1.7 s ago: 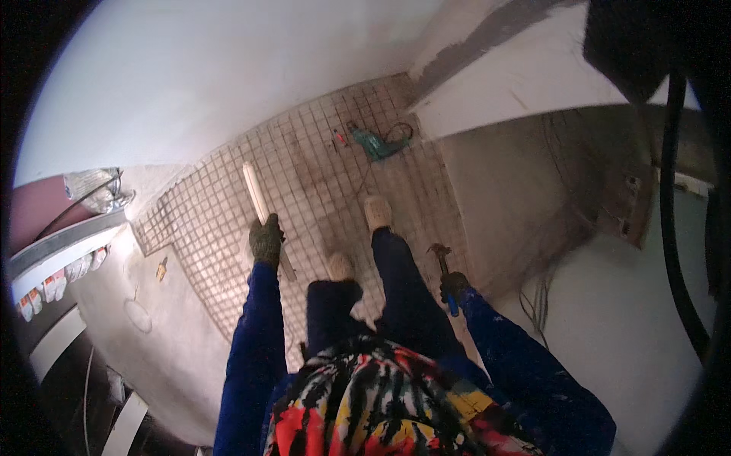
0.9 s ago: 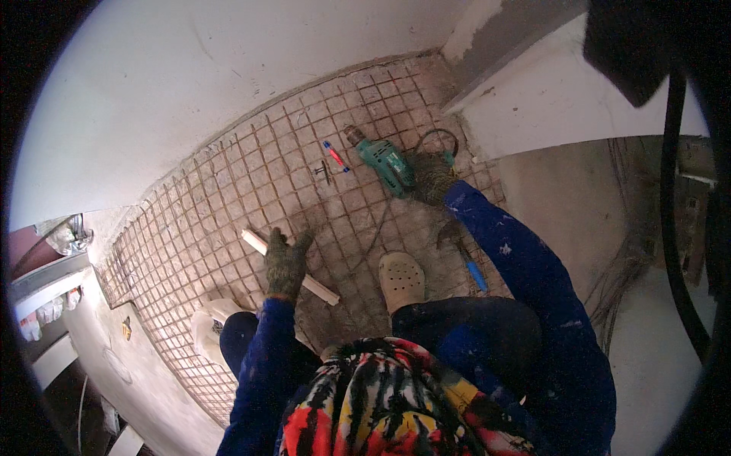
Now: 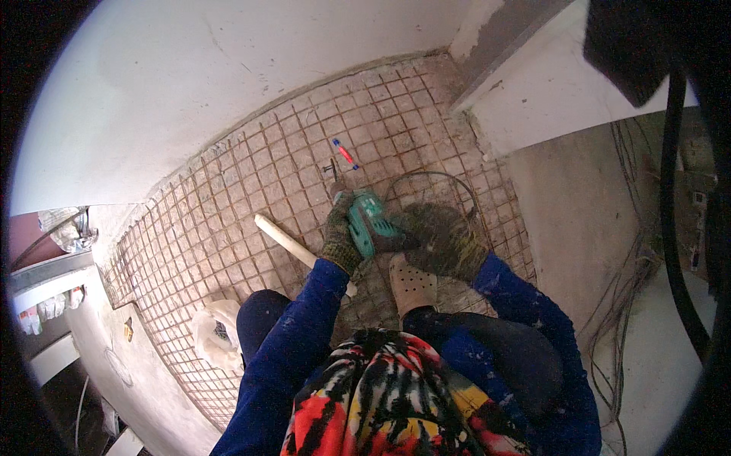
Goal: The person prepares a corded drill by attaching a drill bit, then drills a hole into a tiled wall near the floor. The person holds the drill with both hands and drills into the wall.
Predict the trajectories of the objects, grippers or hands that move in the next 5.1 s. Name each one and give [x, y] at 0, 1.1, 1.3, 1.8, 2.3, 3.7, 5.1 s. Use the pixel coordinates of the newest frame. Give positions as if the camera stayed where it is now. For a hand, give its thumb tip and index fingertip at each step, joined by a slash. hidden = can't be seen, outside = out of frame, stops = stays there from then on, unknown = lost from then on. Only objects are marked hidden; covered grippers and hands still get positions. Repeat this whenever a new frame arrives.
green corded drill: [368, 223] [320, 257] [321, 228] [347, 228] [328, 240] [306, 252] [347, 210]
T-shaped metal chuck key: [331, 169] [367, 169] [404, 171] [421, 227] hidden hidden [410, 210]
left hand: [344, 190]/[366, 189] [335, 257]/[322, 227] [341, 232]/[326, 207] [355, 234]/[342, 210] [369, 238]/[347, 215] [353, 241]/[344, 223] [346, 204]/[337, 189]
right hand: [410, 254]/[398, 215] [373, 168]/[371, 162] [418, 171]/[414, 164] [439, 210]/[425, 207] [414, 234]/[408, 215] [436, 227]/[435, 218] [400, 221]/[397, 222]

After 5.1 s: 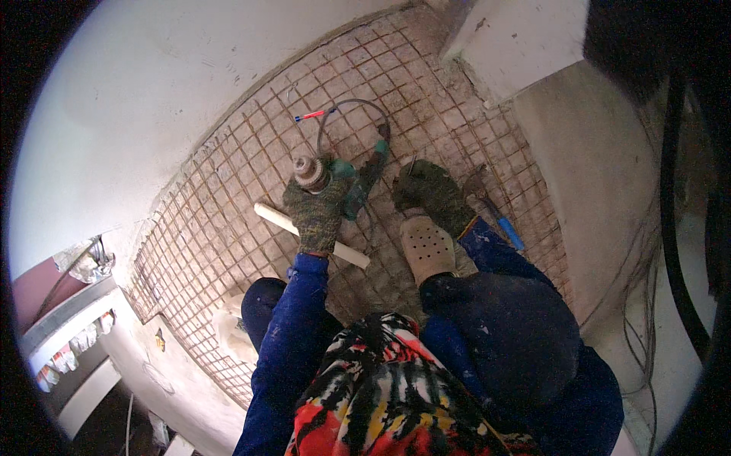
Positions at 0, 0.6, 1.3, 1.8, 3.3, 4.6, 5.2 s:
green corded drill: [333, 182] [334, 168] [373, 150] [382, 148] [398, 142] [395, 145] [407, 144]
T-shaped metal chuck key: [409, 171] [364, 125] [414, 115] [423, 116] [431, 129] [429, 140] [431, 131]
short metal drill bit: hidden [324, 132] [375, 118] [385, 109] [405, 106] [406, 113] [418, 116]
left hand: [338, 176]/[325, 162] [354, 170]/[342, 154] [398, 162]/[379, 137] [404, 175]/[389, 139] [416, 160]/[398, 124] [415, 163]/[402, 129] [419, 165]/[405, 131]
right hand: [401, 184]/[398, 186] [353, 147]/[354, 145] [398, 128]/[398, 135] [400, 133]/[405, 121] [431, 139]/[427, 120] [404, 159]/[400, 138] [448, 156]/[435, 138]

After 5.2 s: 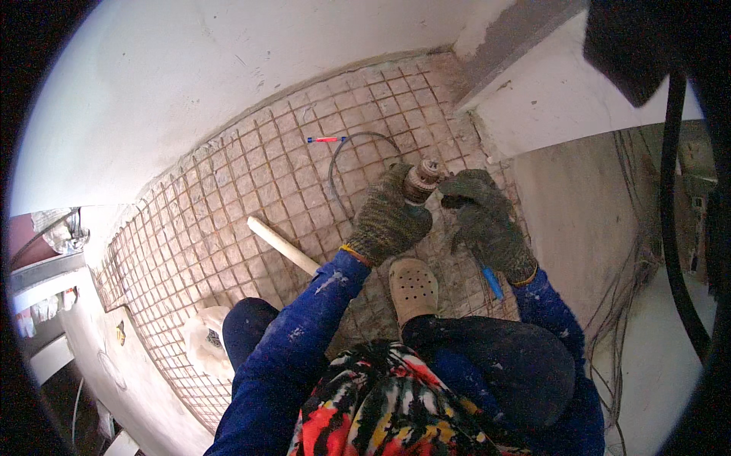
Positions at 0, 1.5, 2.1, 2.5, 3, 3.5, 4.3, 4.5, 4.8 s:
green corded drill: [418, 189] [398, 189] [399, 189] [406, 194] [393, 195] [370, 199] stops
T-shaped metal chuck key: [448, 182] [431, 176] [436, 183] [438, 186] [424, 185] [386, 182] stops
short metal drill bit: [434, 164] [406, 154] [408, 155] [431, 163] hidden hidden hidden hidden hidden
left hand: [426, 211]/[418, 176] [416, 209]/[406, 171] [411, 203]/[405, 179] [420, 217]/[408, 173] [398, 203]/[407, 174] [382, 207]/[380, 184] stops
right hand: [460, 208]/[450, 189] [441, 200]/[437, 181] [439, 190]/[436, 175] [444, 148]/[439, 141] [446, 164]/[445, 164] [472, 183]/[475, 183] [481, 196]/[480, 197] [497, 192]/[500, 189] [513, 181]/[521, 179]

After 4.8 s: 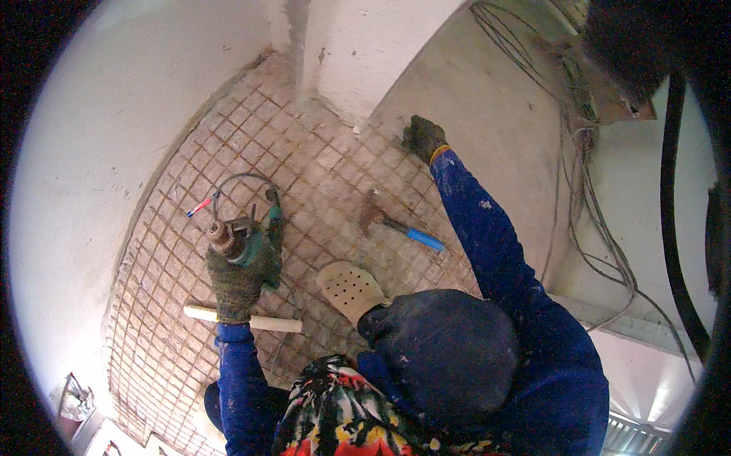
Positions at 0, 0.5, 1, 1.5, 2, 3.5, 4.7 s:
green corded drill: [242, 244] [244, 246] [241, 251] [239, 249] [241, 245] [256, 250] [255, 271]
T-shaped metal chuck key: [248, 222] [254, 221] [249, 228] [245, 230] [247, 224] [260, 228] [275, 169]
left hand: [262, 247]/[247, 226] [267, 248]/[250, 226] [263, 249]/[246, 228] [257, 246]/[242, 226] [261, 241]/[247, 222] [281, 259]/[244, 233] [274, 266]/[256, 250]
right hand: [398, 133]/[405, 126] [383, 159]/[388, 156] [391, 126]/[395, 121] [398, 123]/[398, 118] [391, 164]/[391, 156] [262, 242]/[258, 234] [212, 203]/[212, 193]

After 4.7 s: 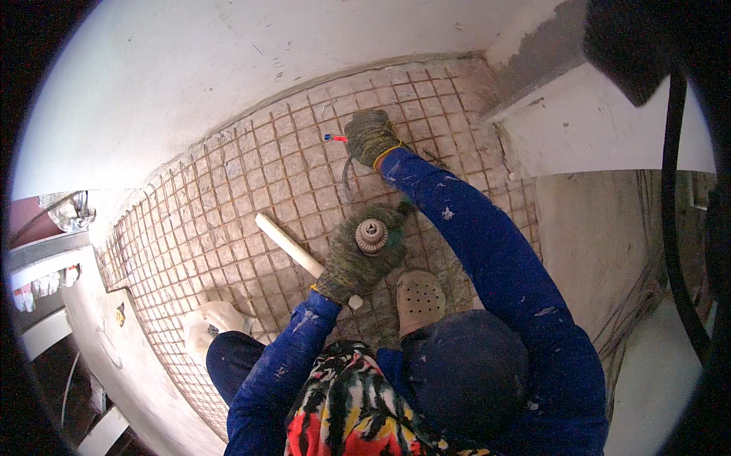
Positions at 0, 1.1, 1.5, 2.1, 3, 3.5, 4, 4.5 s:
green corded drill: [377, 238] [389, 241] [377, 235] [366, 227] [442, 234] [403, 234] stops
red tube with blue caps: [343, 138] [412, 216] [400, 208] [381, 203] [484, 223] [428, 216] [419, 213] [418, 211]
long thin drill bit: hidden hidden hidden hidden hidden [483, 215] [447, 241] [440, 238]
left hand: [398, 246]/[391, 221] [402, 260]/[405, 223] [396, 249]/[400, 224] [387, 240]/[381, 222] [472, 249]/[463, 229] [415, 254]/[417, 230] [414, 246]/[411, 222] [411, 246]/[407, 218]
right hand: [353, 145]/[358, 136] [429, 225]/[419, 208] [417, 207]/[414, 195] [467, 185]/[457, 177] [488, 235]/[483, 219] [501, 237]/[498, 215] [475, 248]/[477, 233] [471, 247]/[464, 226]

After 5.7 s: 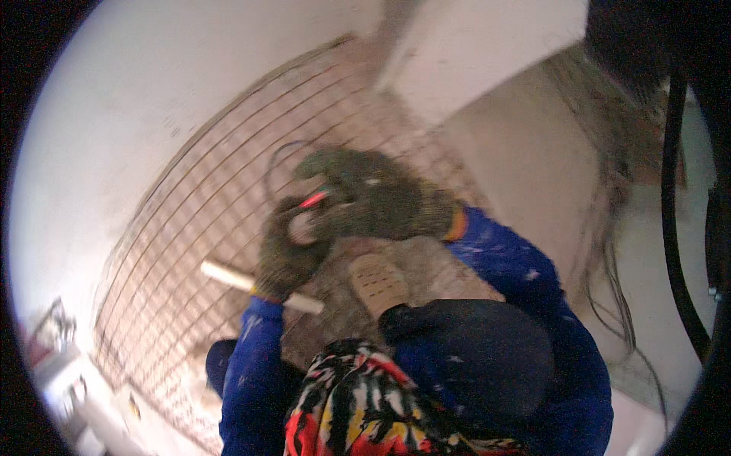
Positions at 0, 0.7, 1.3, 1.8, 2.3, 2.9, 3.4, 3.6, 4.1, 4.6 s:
green corded drill: [304, 226] [295, 228] [294, 236] [295, 234] [304, 228] [304, 220] [289, 230] [290, 233] [282, 236] [283, 226]
red tube with blue caps: [312, 201] [308, 201] [307, 205] [308, 202] [309, 201] [304, 198] [449, 146] [473, 126] [462, 125] [456, 121]
long thin drill bit: hidden hidden [292, 224] [293, 221] [307, 217] [309, 202] [254, 220] [257, 227] [240, 232] [252, 220]
left hand: [325, 234]/[311, 206] [317, 237]/[307, 221] [317, 241]/[305, 214] [320, 242]/[311, 221] [324, 234]/[309, 212] [325, 226]/[307, 202] [309, 236]/[279, 191] [312, 237]/[284, 193] [301, 236]/[284, 203] [298, 224]/[285, 200]
right hand: [319, 219]/[309, 185] [432, 160]/[422, 159] [332, 197]/[324, 189] [334, 198]/[325, 185] [333, 195]/[327, 189] [324, 191]/[318, 187] [442, 160]/[447, 162] [469, 148]/[473, 147] [461, 135]/[462, 126] [435, 229]/[439, 225]

